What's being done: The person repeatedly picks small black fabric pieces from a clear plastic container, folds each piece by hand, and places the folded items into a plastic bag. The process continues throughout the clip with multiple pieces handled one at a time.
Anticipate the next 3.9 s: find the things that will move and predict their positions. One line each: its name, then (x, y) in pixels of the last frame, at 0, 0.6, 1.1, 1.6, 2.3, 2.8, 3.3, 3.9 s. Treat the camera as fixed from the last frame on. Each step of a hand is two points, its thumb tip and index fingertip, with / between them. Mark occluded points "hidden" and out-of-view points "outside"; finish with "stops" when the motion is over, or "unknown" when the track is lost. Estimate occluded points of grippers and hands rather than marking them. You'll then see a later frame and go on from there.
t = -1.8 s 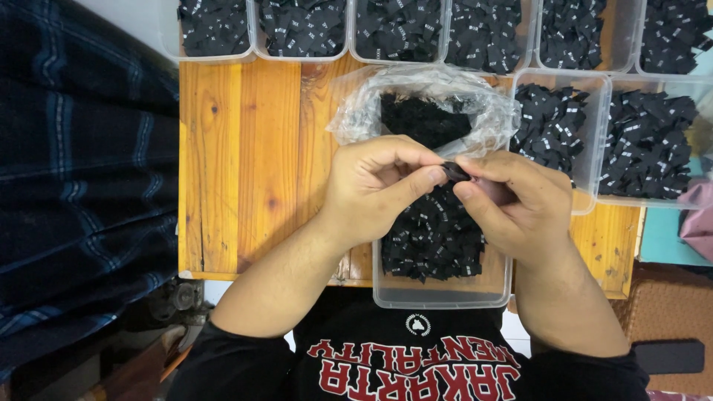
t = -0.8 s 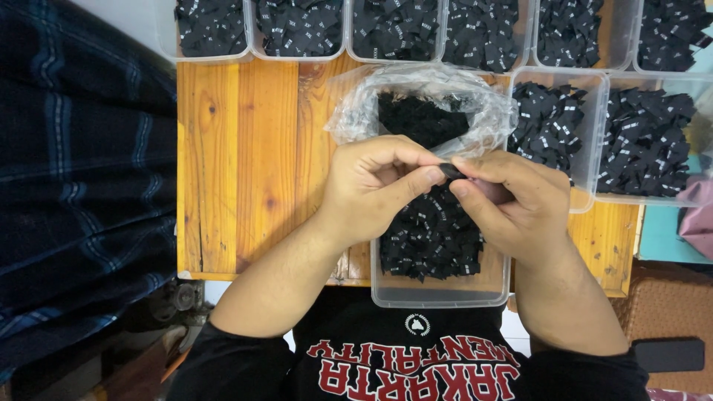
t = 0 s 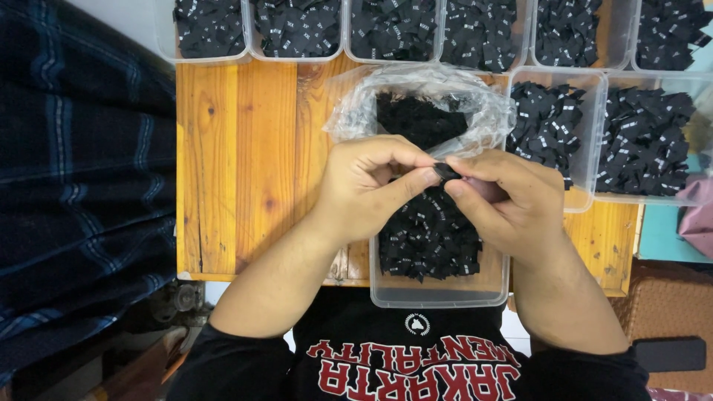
pink-handled thread snips: (472, 183) (469, 174) (471, 167) (465, 164) (484, 164) (489, 175) (625, 153) (667, 188)
small black fabric label: (442, 170) (435, 160) (432, 152) (413, 136) (433, 144) (447, 169) hidden hidden
left hand: (433, 170)/(438, 163) (430, 160)/(434, 157) (428, 153)/(432, 149) (404, 139)/(417, 122) (419, 146)/(426, 130) (447, 173)/(451, 148) (423, 253)/(461, 243) (421, 244)/(452, 242)
right hand: (448, 178)/(453, 165) (447, 169)/(445, 157) (450, 159)/(441, 147) (450, 161)/(444, 139) (448, 166)/(450, 146) (451, 169)/(456, 163) (599, 140)/(590, 139) (649, 165)/(667, 146)

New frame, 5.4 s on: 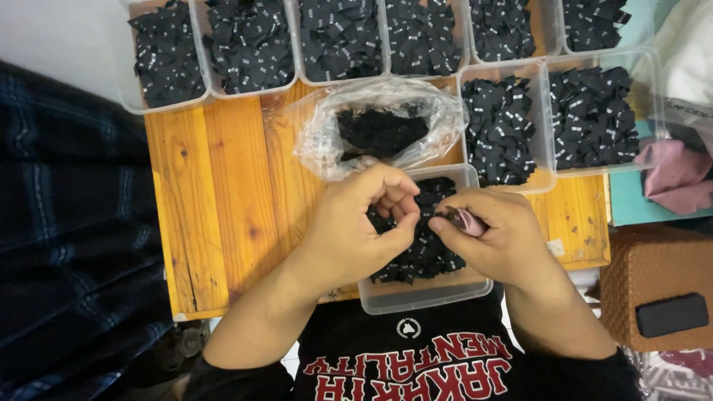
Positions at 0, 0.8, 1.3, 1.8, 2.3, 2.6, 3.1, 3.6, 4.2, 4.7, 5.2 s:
pink-handled thread snips: (467, 222) (483, 215) (471, 207) (481, 193) (464, 189) (471, 190) (463, 183) (474, 178) (459, 184) (418, 195) (418, 199)
small black fabric label: (436, 215) (446, 209) (429, 204) (439, 194) (426, 197) (415, 190) (412, 190) (419, 189) (397, 182) (383, 178) (384, 186)
left hand: (422, 217)/(417, 196) (412, 214)/(410, 189) (407, 206)/(405, 181) (387, 187)/(402, 174) (423, 207)/(424, 202) (409, 195)/(405, 184) (411, 201)/(407, 186) (410, 199)/(409, 189) (396, 186)/(399, 181) (380, 177)/(382, 171) (386, 187)/(387, 183)
right hand: (436, 221)/(438, 214) (441, 215)/(443, 207) (434, 207)/(435, 203) (442, 198)/(444, 198) (432, 197)/(432, 200) (434, 194)/(432, 186) (422, 189)/(421, 185) (428, 181)/(427, 176) (428, 183)/(422, 166) (408, 195)/(397, 175) (403, 195)/(395, 185)

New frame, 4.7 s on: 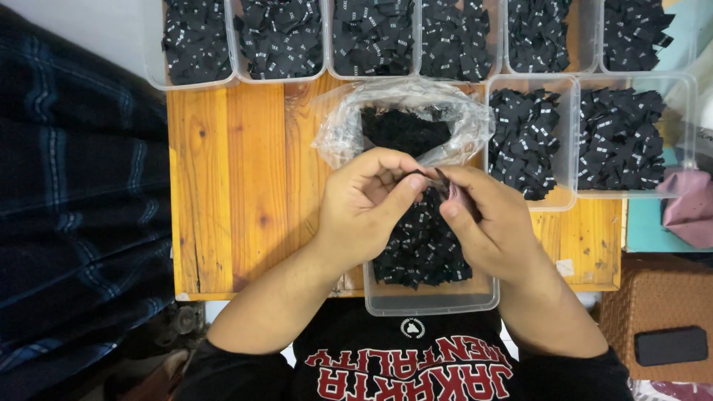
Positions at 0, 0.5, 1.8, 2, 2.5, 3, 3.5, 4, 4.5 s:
pink-handled thread snips: (453, 195) (452, 199) (465, 191) (488, 198) (498, 198) (482, 200) (495, 191) (557, 179) (485, 199)
small black fabric label: (421, 174) (423, 182) (432, 182) (445, 190) (454, 204) (439, 193) (445, 190) (507, 172) (442, 190)
left hand: (418, 173)/(421, 166) (425, 183)/(426, 179) (432, 183)/(433, 174) (444, 195)/(440, 173) (454, 207)/(453, 200) (437, 197)/(432, 170) (444, 213)/(439, 170) (442, 258)/(449, 260) (444, 201)/(441, 186)
right hand: (443, 194)/(433, 172) (438, 193)/(429, 182) (450, 188)/(441, 174) (454, 196)/(452, 173) (457, 193)/(453, 189) (444, 202)/(445, 189) (457, 192)/(456, 189) (515, 186)/(515, 183) (446, 194)/(449, 189)

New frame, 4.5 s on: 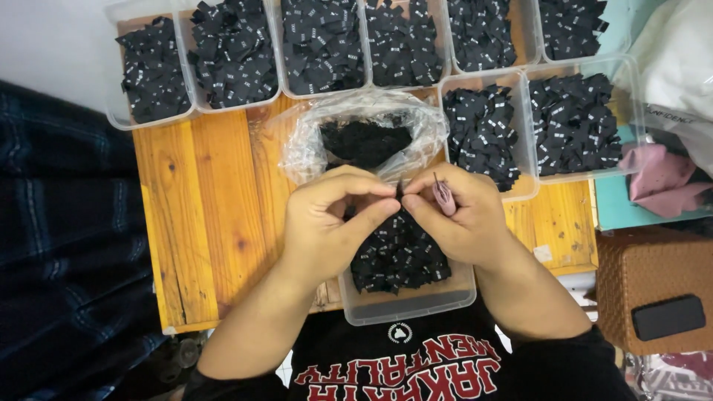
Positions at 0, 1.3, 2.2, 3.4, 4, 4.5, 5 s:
pink-handled thread snips: (443, 196) (450, 188) (446, 187) (418, 199) (443, 184) (444, 171) (445, 172)
small black fabric label: (400, 193) (401, 199) (383, 185) (385, 188) (374, 177) (310, 142) hidden
left hand: (401, 203)/(395, 190) (398, 208)/(384, 183) (384, 187)/(370, 167) (383, 185)/(370, 169) (367, 178)/(364, 157) (310, 149)/(299, 129) (158, 111)/(161, 108)
right hand: (407, 196)/(409, 191) (410, 195)/(411, 188) (425, 191)/(415, 175) (398, 201)/(392, 186) (439, 186)/(437, 152) (445, 181)/(441, 146) (446, 179)/(453, 132)

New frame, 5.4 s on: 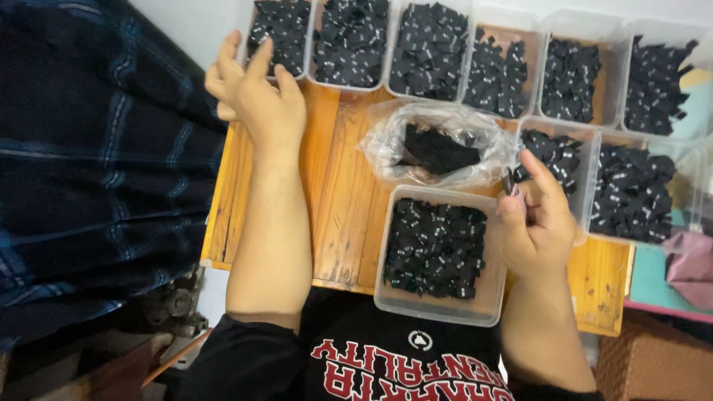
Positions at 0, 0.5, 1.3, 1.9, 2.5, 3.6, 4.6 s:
pink-handled thread snips: (514, 189) (540, 198) (510, 206) (515, 200) (513, 181) (506, 188) (512, 190)
left hand: (278, 75)/(279, 46) (414, 215)/(431, 213) (414, 209)/(411, 205) (460, 192)/(457, 185) (453, 191)/(455, 171) (453, 188)/(455, 163) (460, 189)/(461, 171)
right hand: (508, 197)/(529, 158) (522, 194)/(544, 163) (491, 196)/(505, 165) (471, 203)/(473, 183) (475, 172)/(475, 166) (469, 177)/(467, 173) (477, 174)/(478, 171)

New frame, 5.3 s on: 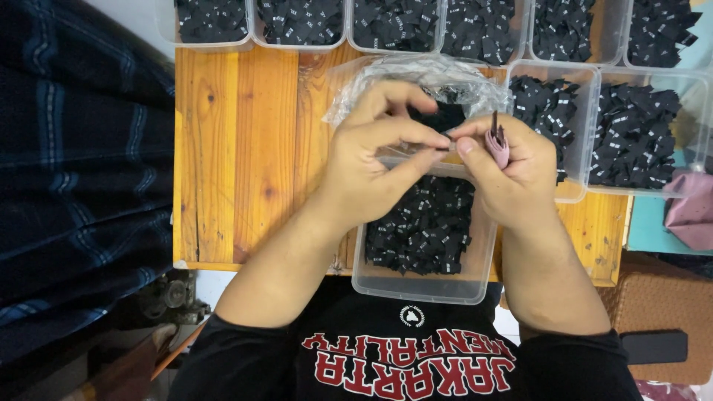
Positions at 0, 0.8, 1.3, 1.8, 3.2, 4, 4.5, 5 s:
pink-handled thread snips: (497, 145) (503, 149) (512, 146) (696, 151) (558, 188) (554, 208) (531, 191) (544, 206)
left hand: (444, 149)/(445, 143) (443, 157)/(445, 139) (439, 155)/(448, 138) (435, 233)/(452, 218) (452, 212)/(456, 213) (478, 200)/(494, 195) (437, 219)/(436, 219) (459, 227)/(480, 206)
right hand: (458, 138)/(457, 136) (462, 142)/(460, 144) (472, 137)/(474, 140) (659, 128)/(656, 134) (522, 171)/(525, 166) (507, 201)/(513, 190) (497, 183)/(506, 169) (499, 200)/(506, 184)

